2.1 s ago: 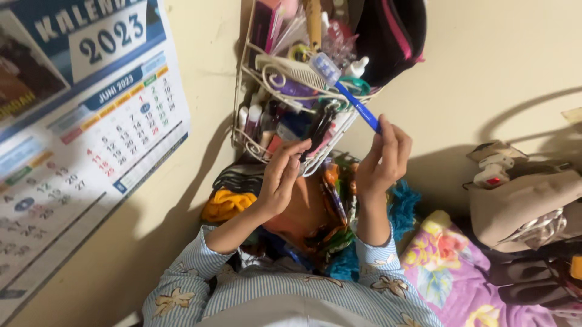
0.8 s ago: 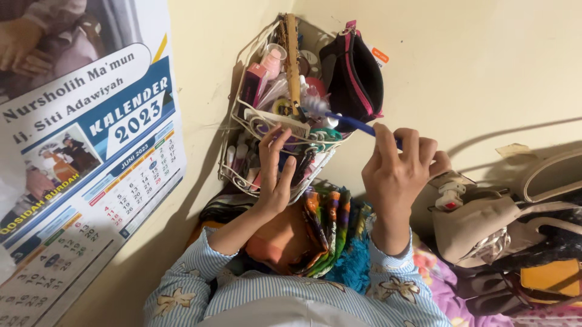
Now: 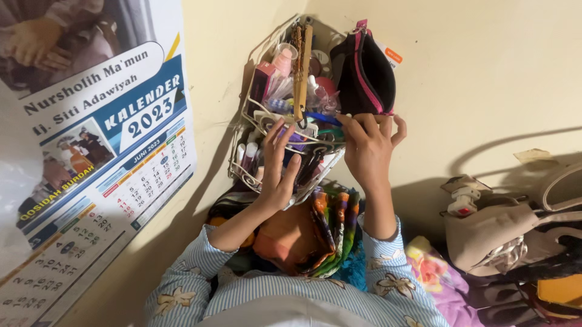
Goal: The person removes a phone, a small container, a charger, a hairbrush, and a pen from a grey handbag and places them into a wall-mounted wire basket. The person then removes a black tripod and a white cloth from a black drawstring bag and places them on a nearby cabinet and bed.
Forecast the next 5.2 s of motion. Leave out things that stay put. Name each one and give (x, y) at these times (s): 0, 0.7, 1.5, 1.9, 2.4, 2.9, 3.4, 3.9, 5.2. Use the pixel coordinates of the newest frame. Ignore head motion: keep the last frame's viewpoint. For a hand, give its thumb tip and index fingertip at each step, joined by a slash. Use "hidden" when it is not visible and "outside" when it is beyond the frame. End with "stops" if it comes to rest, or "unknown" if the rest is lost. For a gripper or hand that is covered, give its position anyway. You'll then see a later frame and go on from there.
left hand: (297, 157)/(292, 126) (309, 180)/(305, 151) (343, 288)/(354, 269) outside outside outside outside outside outside
right hand: (347, 126)/(340, 118) (353, 159)/(359, 144) (348, 295)/(364, 287) outside outside outside outside outside outside

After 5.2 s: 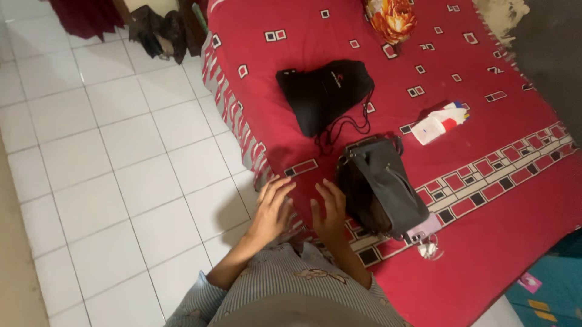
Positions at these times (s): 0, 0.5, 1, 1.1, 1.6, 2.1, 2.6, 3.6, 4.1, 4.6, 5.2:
black drawstring bag: (324, 94) (324, 94) (324, 94) (324, 94) (324, 94) (326, 99) (326, 94) (313, 73) (302, 87) (301, 87) (309, 101)
left hand: (291, 205)/(293, 185) (292, 123)/(295, 104) (308, 68)/(314, 54) (309, 61)/(317, 47) (336, 66)/(347, 53) (344, 83)/(348, 68) (349, 68)/(344, 67) (319, 42)/(323, 34) (313, 71)/(323, 61) (300, 50)/(310, 39) (295, 65)/(296, 55)
right hand: (314, 200)/(319, 185) (317, 128)/(324, 114) (330, 84)/(341, 74) (331, 84)/(342, 75) (342, 79)/(360, 71) (344, 88)/(363, 89) (339, 83)/(354, 83) (320, 69)/(334, 64) (298, 83)/(315, 77) (305, 101)/(319, 97) (331, 125)/(339, 118)

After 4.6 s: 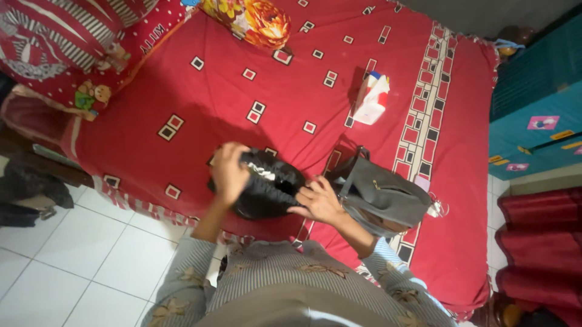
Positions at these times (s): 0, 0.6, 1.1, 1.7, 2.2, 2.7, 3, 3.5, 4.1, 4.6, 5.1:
black drawstring bag: (264, 186) (273, 184) (299, 178) (310, 183) (309, 181) (305, 179) (306, 181) (307, 182) (303, 177) (310, 178) (316, 163)
black folded tripod: hidden hidden (341, 178) (341, 178) (341, 178) (341, 178) (342, 175) (340, 183) (359, 185) (437, 182) (441, 206)
left hand: (242, 164)/(245, 149) (243, 175)/(236, 165) (275, 140)/(275, 128) (291, 160)/(297, 160) (289, 177)/(301, 143) (282, 181)/(297, 148) (287, 189)/(298, 150) (295, 187)/(302, 149) (306, 177)/(301, 137) (310, 178)/(316, 150) (315, 170)/(317, 152)
right hand: (290, 211)/(299, 197) (317, 198)/(317, 185) (352, 198)/(357, 171) (357, 200)/(359, 182) (318, 192)/(325, 166) (326, 173)/(324, 161) (323, 186)/(339, 166) (322, 193)/(332, 175) (328, 194)/(345, 167) (448, 176)/(459, 162) (452, 195)/(452, 185)

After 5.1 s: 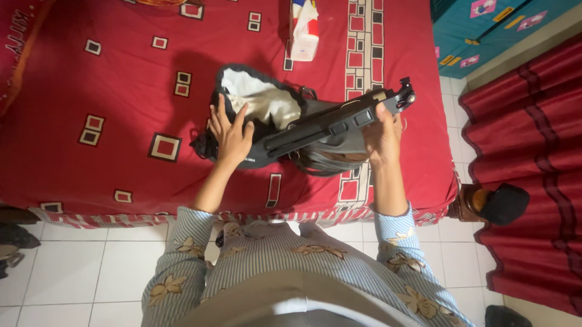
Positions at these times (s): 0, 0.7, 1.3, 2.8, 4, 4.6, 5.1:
black drawstring bag: (253, 118) (249, 93) (249, 93) hidden hidden hidden hidden
black folded tripod: (338, 121) (361, 125) (412, 184) outside outside outside outside
left hand: (250, 126)/(245, 106) (327, 175)/(330, 124) (359, 225)/(378, 211) outside outside outside outside
right hand: (382, 107)/(382, 96) (336, 144)/(356, 116) (316, 221)/(371, 201) outside outside outside outside

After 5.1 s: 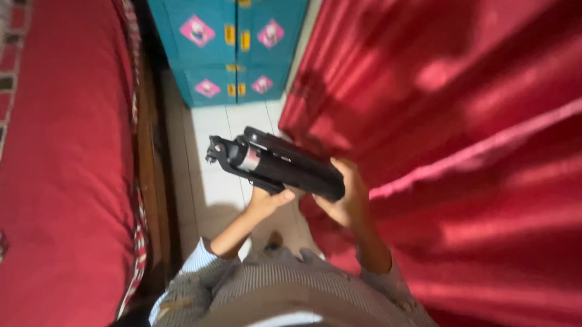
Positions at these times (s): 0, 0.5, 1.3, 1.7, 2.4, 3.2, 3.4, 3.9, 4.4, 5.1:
black folded tripod: (277, 165) (291, 29) outside outside outside outside outside outside outside outside
left hand: (292, 196)/(286, 170) (299, 91)/(293, 65) outside outside outside outside outside outside outside outside
right hand: (315, 192)/(334, 159) (312, 103)/(332, 68) outside outside outside outside outside outside outside outside

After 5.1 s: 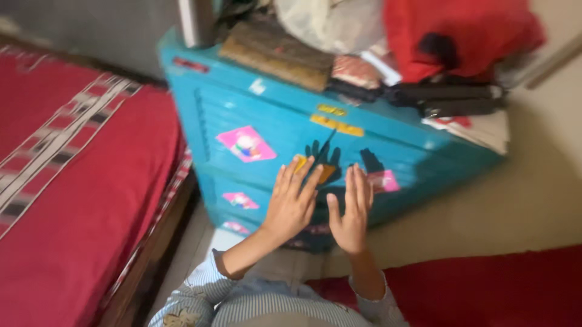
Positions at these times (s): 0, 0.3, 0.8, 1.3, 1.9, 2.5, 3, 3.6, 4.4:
left hand: (314, 193)/(319, 164) (234, 235)/(228, 210) outside outside outside unknown
right hand: (331, 194)/(350, 170) (250, 231)/(258, 200) outside/(65, 316) outside outside unknown

